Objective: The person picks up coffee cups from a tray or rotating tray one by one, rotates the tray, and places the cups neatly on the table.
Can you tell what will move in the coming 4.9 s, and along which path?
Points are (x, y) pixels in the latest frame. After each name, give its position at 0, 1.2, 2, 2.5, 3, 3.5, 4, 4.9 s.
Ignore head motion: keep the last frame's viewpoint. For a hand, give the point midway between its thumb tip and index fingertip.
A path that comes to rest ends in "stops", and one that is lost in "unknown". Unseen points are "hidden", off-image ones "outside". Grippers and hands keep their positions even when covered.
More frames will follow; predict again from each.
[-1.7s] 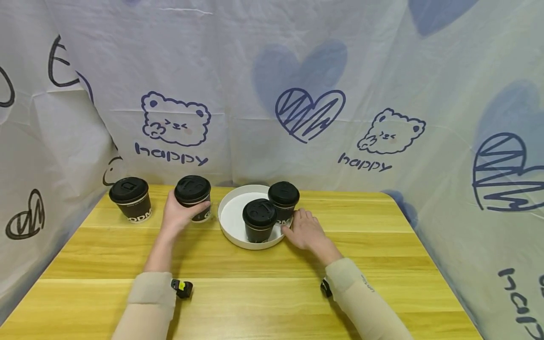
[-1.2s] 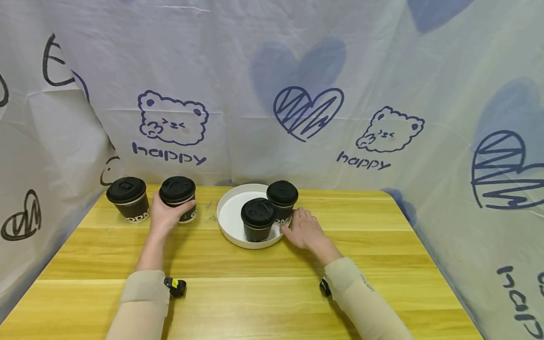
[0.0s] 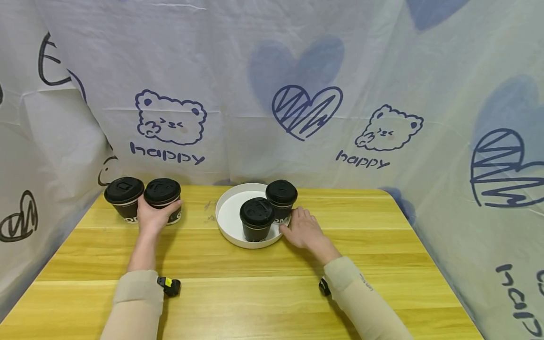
left hand: (167, 195) (165, 202) (150, 195) (185, 191) (212, 204) (217, 214) stops

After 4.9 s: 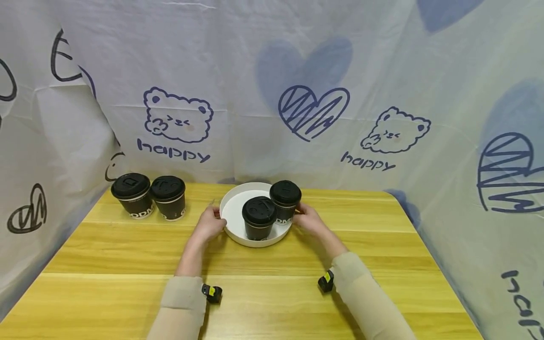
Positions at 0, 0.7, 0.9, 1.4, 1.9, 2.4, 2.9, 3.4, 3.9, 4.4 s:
black lidded coffee cup: (258, 219) (255, 218) (254, 219) (252, 218) (250, 218) (248, 217) (245, 216) (243, 215) (239, 213) (238, 212)
black lidded coffee cup: (285, 202) (284, 204) (284, 205) (283, 206) (282, 209) (281, 210) (280, 211) (279, 212) (276, 214) (275, 215)

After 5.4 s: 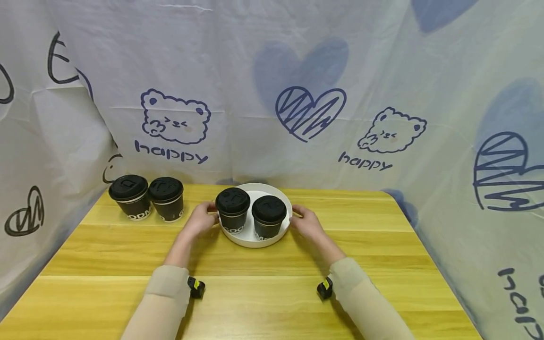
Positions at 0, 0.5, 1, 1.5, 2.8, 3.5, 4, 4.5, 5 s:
left hand: (220, 209) (220, 210) (222, 215) (222, 213) (221, 212) (218, 208) (224, 200) (230, 200) (231, 200)

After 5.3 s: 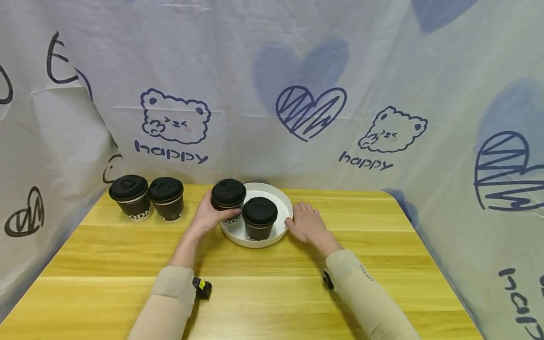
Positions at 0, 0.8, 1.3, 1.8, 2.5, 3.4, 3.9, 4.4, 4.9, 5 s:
black lidded coffee cup: (229, 201) (216, 196) (199, 202) (175, 208) (132, 213) (112, 224) (108, 225) stops
left hand: (230, 197) (219, 194) (201, 199) (180, 204) (142, 203) (122, 217) (119, 217) (114, 217) (102, 206) (105, 203)

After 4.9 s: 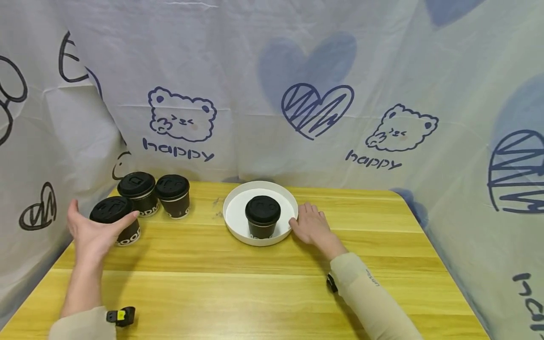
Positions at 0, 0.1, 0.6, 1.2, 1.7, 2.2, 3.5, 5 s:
black lidded coffee cup: (263, 217) (263, 217) (263, 217) (263, 217) (263, 217) (263, 217) (259, 217) (251, 215)
left hand: (111, 203) (114, 199) (151, 185) (200, 191) (217, 204) (226, 210) stops

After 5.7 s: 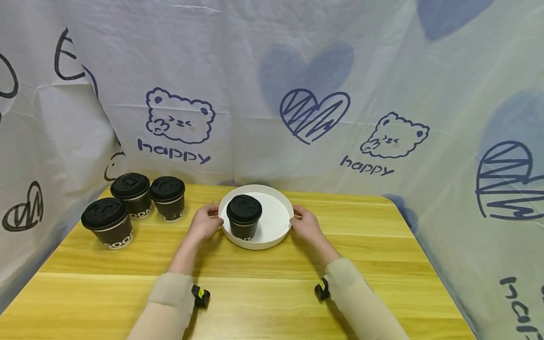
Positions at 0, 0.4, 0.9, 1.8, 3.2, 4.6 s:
black lidded coffee cup: (244, 217) (242, 216) (240, 215) (238, 213) (233, 208) (232, 204)

